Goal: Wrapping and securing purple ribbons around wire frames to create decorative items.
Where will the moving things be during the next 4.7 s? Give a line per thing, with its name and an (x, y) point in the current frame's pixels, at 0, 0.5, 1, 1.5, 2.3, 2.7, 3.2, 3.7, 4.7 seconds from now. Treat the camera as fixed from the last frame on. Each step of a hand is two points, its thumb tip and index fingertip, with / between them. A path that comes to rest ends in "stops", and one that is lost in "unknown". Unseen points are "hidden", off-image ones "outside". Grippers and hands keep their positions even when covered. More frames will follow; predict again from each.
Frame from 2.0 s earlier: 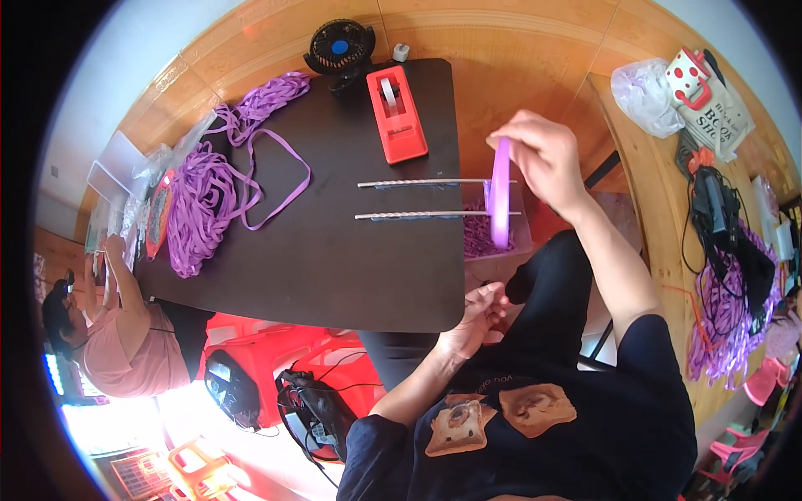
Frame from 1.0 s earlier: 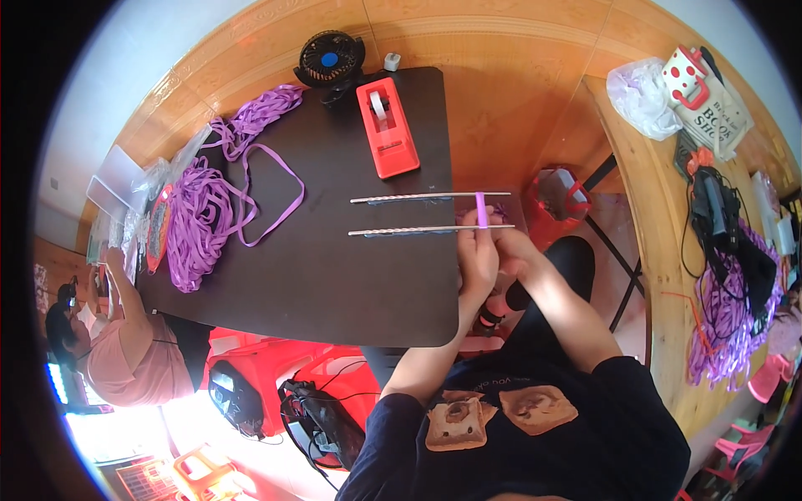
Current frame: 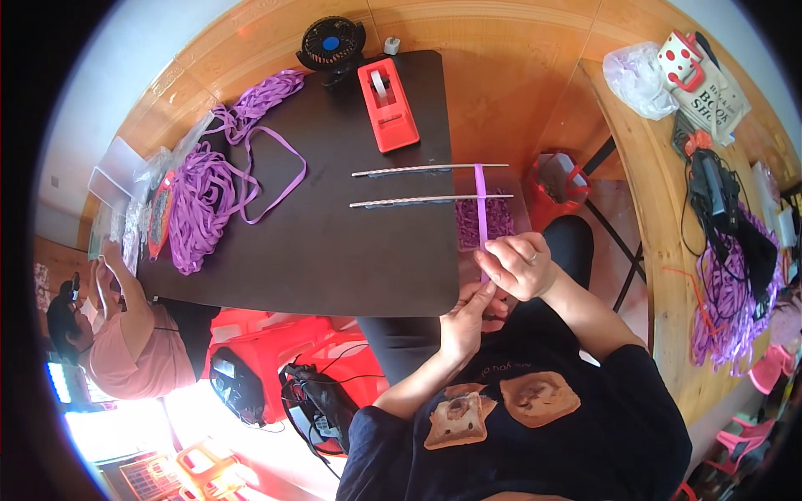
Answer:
purple ribbon loop: (481, 215) (490, 218) (482, 171) (478, 184) (477, 184) (479, 184) (477, 186) (480, 186) hidden
left hand: (486, 282)/(498, 292) (486, 292)/(483, 269) (488, 217)/(482, 200) (481, 182)/(477, 166) (484, 203)/(485, 191) (483, 203)/(488, 198) (444, 184)/(485, 195) (453, 183)/(500, 190) (466, 200)/(495, 189)
right hand: (492, 263)/(486, 256) (493, 235)/(492, 218) (472, 147)/(474, 152) (478, 170)/(472, 174) (482, 213)/(475, 216) (483, 211)/(476, 217) (507, 173)/(504, 177) (395, 112)/(406, 120) (400, 130)/(405, 139)

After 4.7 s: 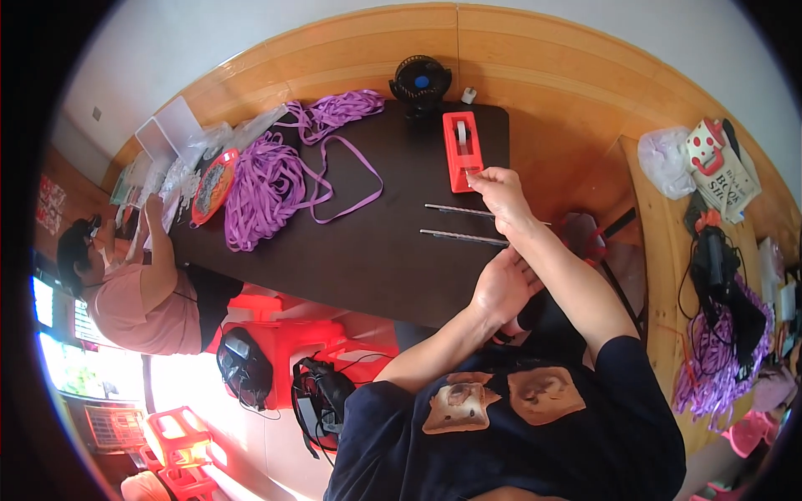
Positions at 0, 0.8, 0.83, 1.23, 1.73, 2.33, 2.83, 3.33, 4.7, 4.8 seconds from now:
purple ribbon loop: hidden (527, 252) (528, 251) (527, 238) (524, 239) (524, 239) (524, 231) (525, 238) stops
piece of clear tape: (470, 175) (473, 185) (478, 189) (529, 224) (524, 230) (523, 233) hidden hidden hidden hidden
right hand: (469, 176)/(471, 184) (475, 189)/(479, 194) (480, 192)/(483, 196) (535, 231)/(538, 236) (529, 237)/(537, 238) (524, 238)/(537, 237) (523, 230)/(537, 236) (553, 223)/(540, 240) (538, 232)/(533, 217) (543, 231)/(540, 212)

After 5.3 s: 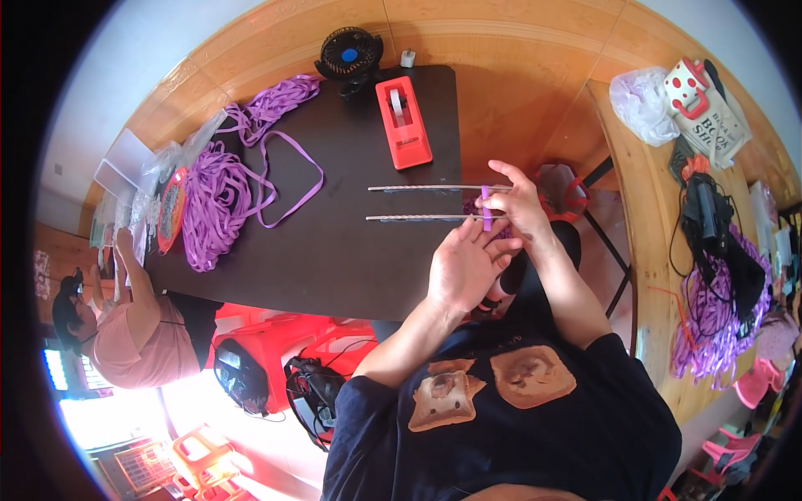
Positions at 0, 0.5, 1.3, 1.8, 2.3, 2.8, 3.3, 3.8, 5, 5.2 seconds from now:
purple ribbon loop: (486, 208) (486, 208) (486, 207) (487, 208) (487, 210) (486, 207) (486, 210) (527, 203) hidden hidden
purple ribbon loop: (292, 177) (292, 177) (292, 177) (292, 177) (292, 177) (292, 177) (292, 177) (292, 177) (452, 273) (498, 248)
left hand: (466, 218)/(497, 214) (463, 218)/(499, 215) (463, 217)/(499, 215) (463, 217)/(500, 215) (463, 217)/(500, 216) (462, 217)/(499, 217) (465, 219)/(499, 216) (429, 249)/(459, 223) (395, 320)/(403, 322) (409, 290)/(418, 295)
right hand: (487, 199)/(492, 165) (489, 190)/(473, 177) (501, 169)/(472, 172) (502, 174)/(483, 176) (491, 177)/(471, 177) (495, 195)/(482, 172) (495, 194)/(483, 175) (532, 185)/(525, 175) (525, 250)/(516, 247) (606, 204)/(596, 196)

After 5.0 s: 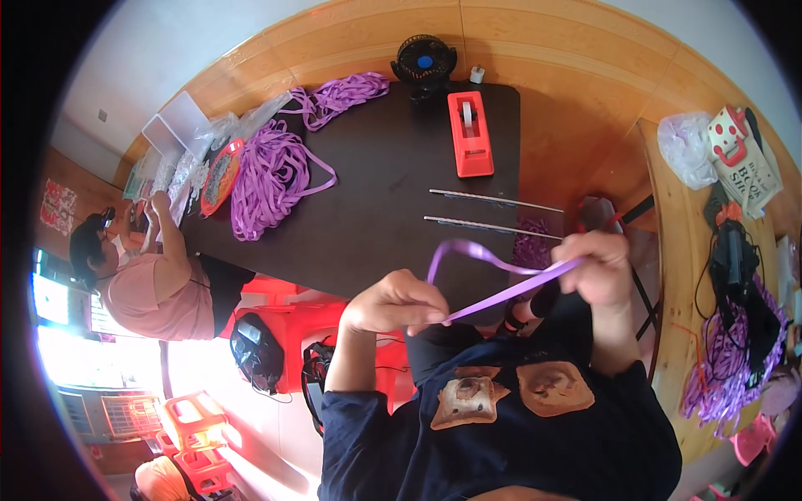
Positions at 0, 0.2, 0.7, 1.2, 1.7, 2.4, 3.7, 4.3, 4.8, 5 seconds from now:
purple ribbon loop: (504, 278) (548, 261) (539, 270) (567, 261) (556, 220) (527, 252) (520, 265) (528, 256) (536, 229) (549, 230)
left hand: (441, 315)/(447, 319) (459, 289)/(466, 295) (526, 239)/(548, 280) (546, 282)/(557, 287) (553, 247)/(560, 242) (528, 304)/(532, 301) (505, 324)/(504, 319) (533, 292)/(530, 289) (535, 250)/(538, 246) (547, 251)/(553, 250)
right hand: (570, 268)/(563, 263) (645, 236)/(637, 228) (549, 276)/(543, 249) (580, 245)/(571, 229) (565, 198)/(550, 186) (512, 255)/(501, 252) (503, 319)/(501, 323) (507, 319)/(507, 320) (511, 311)/(511, 311) (527, 304)/(526, 297)

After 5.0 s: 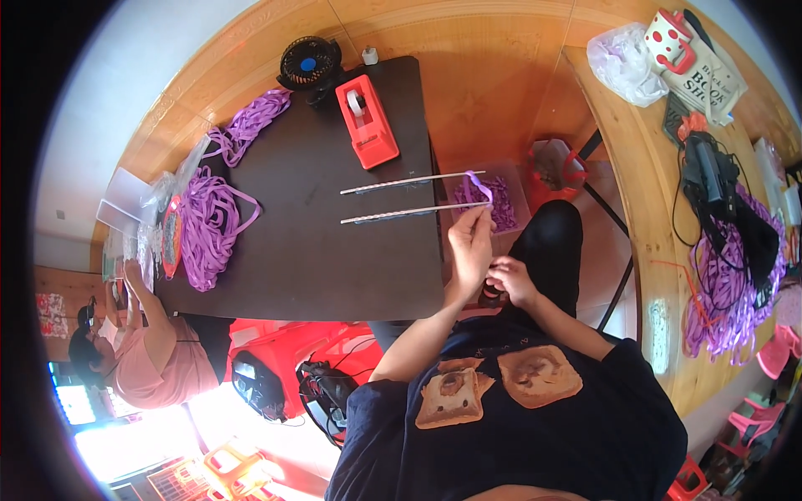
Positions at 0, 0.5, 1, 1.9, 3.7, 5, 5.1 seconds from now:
purple ribbon loop: (482, 193) (518, 273) (511, 260) (511, 274) (508, 252) (471, 224) (473, 227)
left hand: (489, 214)/(496, 212) (509, 252)/(517, 255) (509, 267)/(508, 252) (501, 265)/(502, 260) (495, 271)/(499, 272) (486, 273)/(491, 271) (485, 285)/(490, 282)
right hand: (494, 270)/(492, 263) (537, 252)/(517, 243) (521, 248)/(513, 244) (507, 254)/(518, 263) (532, 234)/(525, 229) (456, 232)/(458, 232) (459, 248)/(462, 251)

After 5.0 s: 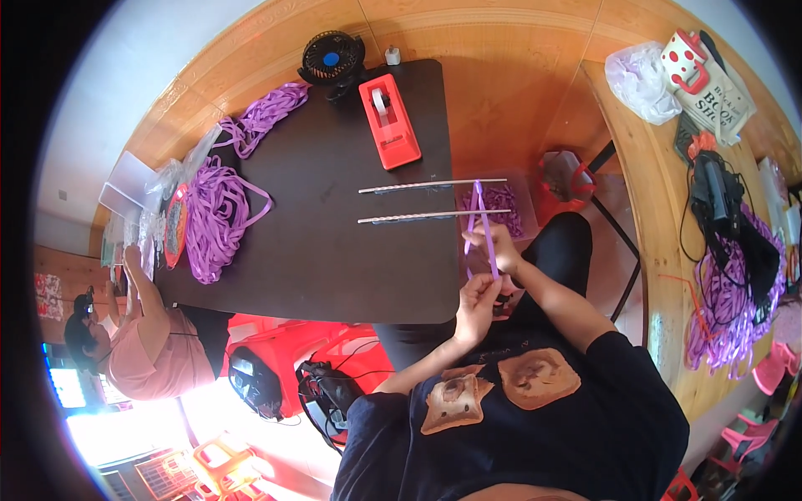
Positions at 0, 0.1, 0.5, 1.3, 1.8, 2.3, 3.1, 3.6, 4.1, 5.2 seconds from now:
purple ribbon loop: (482, 232) (484, 235) (478, 235) (484, 254) (491, 256) (489, 255) (486, 222) (484, 230) (462, 141) (477, 195)
left hand: (496, 282)/(501, 280) (495, 293)/(500, 290) (484, 291)/(487, 286) (488, 290)/(486, 285) (489, 249)/(497, 240) (481, 218)/(493, 213) (486, 235)/(497, 232) (483, 256)/(499, 257) (518, 308)/(538, 291) (484, 212)/(489, 206)
right hand: (466, 239)/(468, 240) (469, 255)/(471, 259) (482, 301)/(483, 303) (484, 332)/(482, 329) (496, 339)/(491, 335) (492, 336)/(489, 331) (519, 267)/(514, 264) (486, 237)/(482, 222) (465, 151)/(470, 161) (490, 238)/(492, 243)

